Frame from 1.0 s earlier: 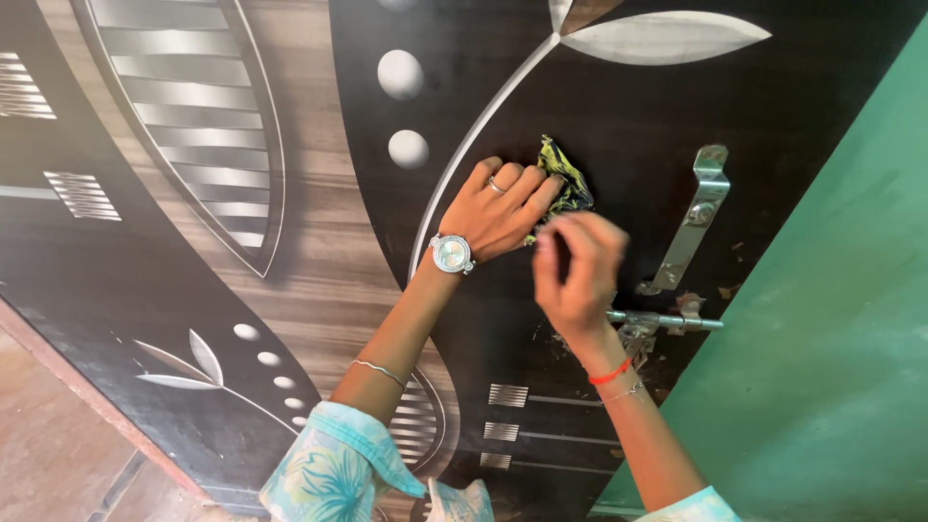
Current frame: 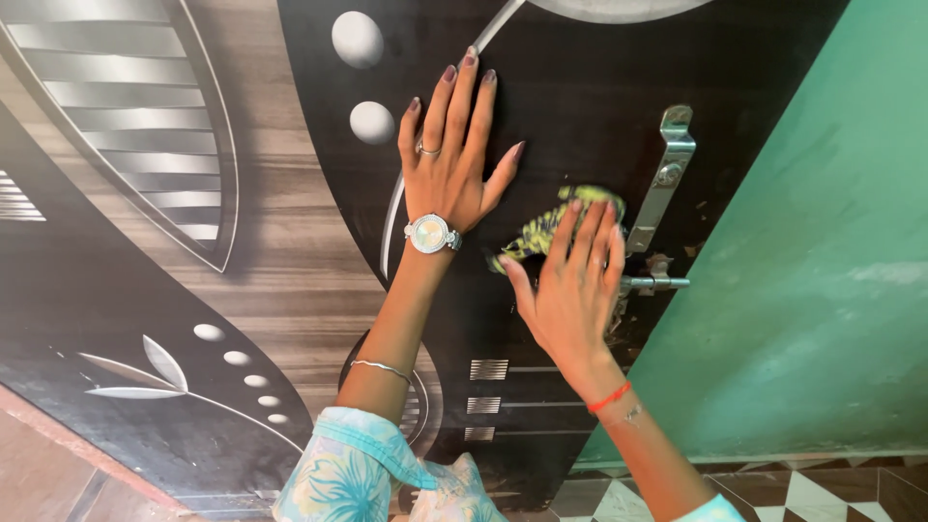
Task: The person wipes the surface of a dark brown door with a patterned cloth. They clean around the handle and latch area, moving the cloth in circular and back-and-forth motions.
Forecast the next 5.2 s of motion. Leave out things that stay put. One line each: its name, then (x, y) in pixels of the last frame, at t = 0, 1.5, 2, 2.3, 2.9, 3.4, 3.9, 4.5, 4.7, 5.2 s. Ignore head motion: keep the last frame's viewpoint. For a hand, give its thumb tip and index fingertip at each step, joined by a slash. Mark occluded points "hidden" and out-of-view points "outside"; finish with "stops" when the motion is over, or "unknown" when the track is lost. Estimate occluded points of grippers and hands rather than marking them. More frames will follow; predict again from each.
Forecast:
yellow-green and black patterned cloth: (563, 228) (553, 62) (485, 138) (506, 146) (463, 279) (460, 126) (343, 9) (411, 31) (471, 77) (475, 80)
left hand: (518, 139)/(484, 73) (515, 162)/(486, 83) (513, 180)/(499, 118) (499, 167)/(528, 125) (479, 298)/(478, 260) (485, 165)/(465, 107) (371, 40)/outside (429, 79)/(398, 10) (490, 110)/(483, 35) (488, 123)/(460, 46)
right hand: (509, 252)/(582, 199) (517, 126)/(528, 50) (502, 220)/(483, 151) (571, 94)/(551, 80) (545, 141)/(545, 100) (544, 145)/(541, 108) (542, 144)/(535, 103) (536, 142)/(533, 99) (536, 141)/(536, 105) (433, 154)/(443, 104)

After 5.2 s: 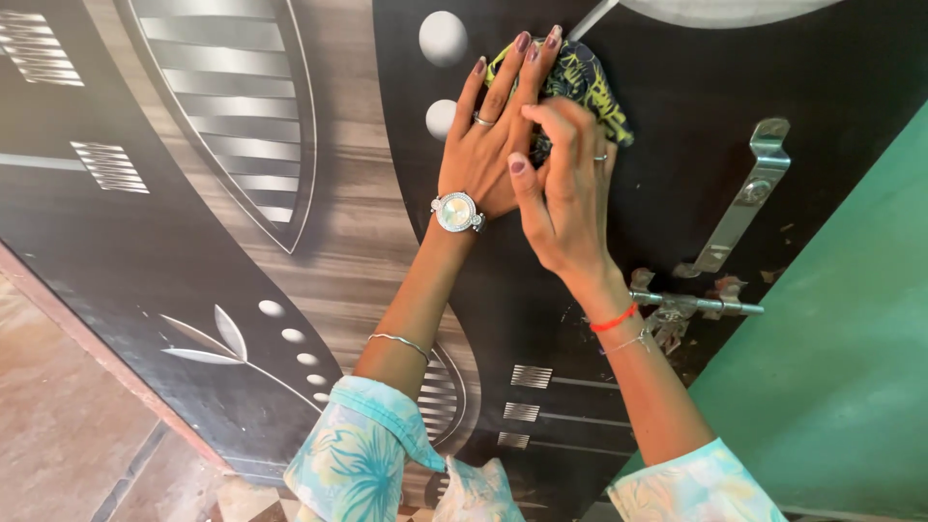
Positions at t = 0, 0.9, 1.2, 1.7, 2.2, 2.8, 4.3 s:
yellow-green and black patterned cloth: (563, 90) (704, 78) (664, 226) (666, 232) (718, 87) (713, 59) (565, 167)
left hand: (567, 133)/(549, 55) (551, 120)/(559, 56) (546, 121)/(553, 57) (546, 121)/(553, 55) (549, 124)/(551, 56) (552, 126)/(552, 54) (530, 214)/(519, 164)
right hand: (513, 160)/(529, 112) (656, 96)/(687, 55) (577, 251)/(634, 215) (608, 206)/(700, 200) (608, 104)/(672, 44) (588, 91)/(646, 26) (649, 116)/(668, 76)

